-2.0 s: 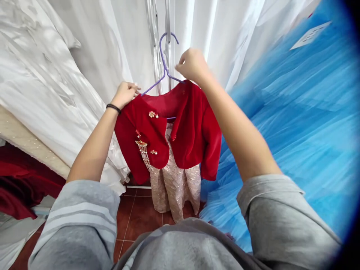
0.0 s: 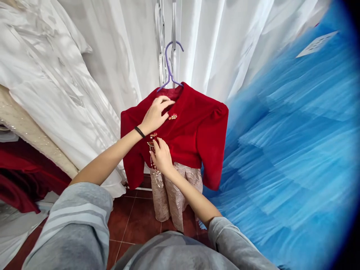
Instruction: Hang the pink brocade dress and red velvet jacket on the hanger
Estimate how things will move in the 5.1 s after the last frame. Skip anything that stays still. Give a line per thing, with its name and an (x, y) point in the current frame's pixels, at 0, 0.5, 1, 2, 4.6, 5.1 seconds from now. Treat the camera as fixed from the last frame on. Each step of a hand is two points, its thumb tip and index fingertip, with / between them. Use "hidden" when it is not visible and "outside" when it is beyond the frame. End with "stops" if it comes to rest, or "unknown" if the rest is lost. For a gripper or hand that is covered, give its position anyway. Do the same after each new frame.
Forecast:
pink brocade dress: (174, 194) (174, 194) (174, 194) (174, 194) (177, 162) (171, 156)
left hand: (170, 112)/(173, 108) (168, 130)/(167, 122) (165, 132)/(154, 129) (168, 114)/(171, 113) (146, 155)/(154, 160) (151, 161)/(151, 164)
right hand: (151, 150)/(151, 140) (192, 165)/(187, 169) unknown

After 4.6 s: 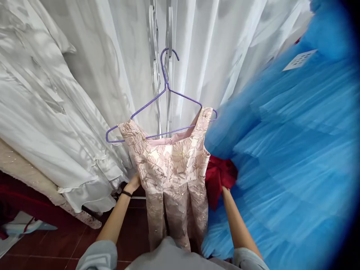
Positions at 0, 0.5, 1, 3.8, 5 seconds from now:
pink brocade dress: (173, 176) (167, 168) (167, 172) (157, 179) (173, 170)
left hand: (139, 166)/(148, 170) (145, 173)/(145, 175) (118, 149)/(104, 137) (120, 129)/(116, 124) (126, 119)/(128, 118)

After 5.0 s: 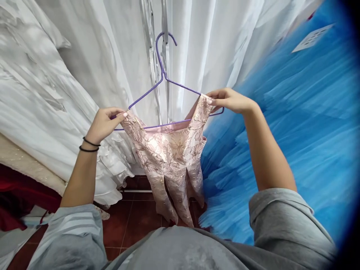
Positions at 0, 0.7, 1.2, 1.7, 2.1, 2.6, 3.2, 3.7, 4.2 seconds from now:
red velvet jacket: hidden hidden hidden (176, 218) (193, 189) (160, 207) (44, 202) (89, 143) (144, 144)
pink brocade dress: (173, 161) (162, 161) stops
left hand: (125, 113)/(126, 113) (133, 176)/(136, 178) unknown
right hand: (204, 106)/(203, 104) (203, 168)/(201, 170) unknown

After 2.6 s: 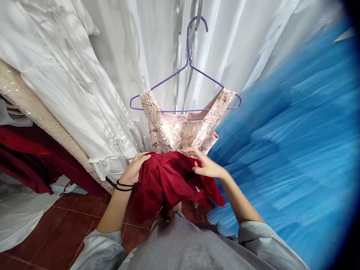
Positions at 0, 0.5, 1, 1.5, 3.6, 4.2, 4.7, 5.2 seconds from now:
red velvet jacket: (172, 184) (91, 159) (115, 122) (160, 129) (164, 121) (168, 120) (173, 118) (179, 123)
pink brocade dress: (183, 135) (183, 135) (183, 135) (183, 135) (183, 135) (192, 151) (189, 181) (189, 181)
left hand: (150, 155)/(149, 155) (17, 127)/(12, 128) (89, 113)/(86, 123) (167, 85)/(166, 94) (158, 103)/(153, 90) (216, 96)/(216, 101) (203, 98)/(205, 101) (153, 86)/(154, 89)
right hand: (192, 170)/(182, 155) (83, 133)/(79, 127) (120, 65)/(115, 66) (166, 64)/(164, 61) (232, 93)/(229, 91) unknown

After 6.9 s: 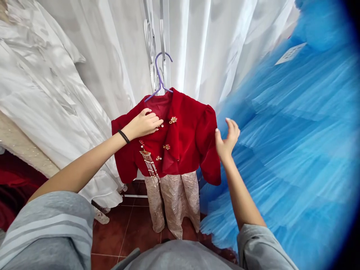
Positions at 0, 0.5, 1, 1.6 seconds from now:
red velvet jacket: (170, 137) (166, 139) (164, 141) (171, 138)
left hand: (160, 128)/(164, 126) (146, 96)/(145, 104) (144, 104)/(142, 104) (160, 109)/(162, 106)
right hand: (217, 129)/(221, 118) (180, 95)/(177, 95) (190, 101)/(187, 98) (138, 150)/(139, 142)

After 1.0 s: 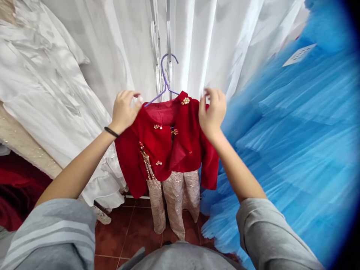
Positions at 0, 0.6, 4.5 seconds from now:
red velvet jacket: (168, 143) (175, 140) (173, 243)
left hand: (149, 105)/(146, 105) (164, 111)/(166, 108) (123, 129)/(118, 116)
right hand: (196, 102)/(192, 99) (141, 152)/(143, 143) (216, 128)/(215, 123)

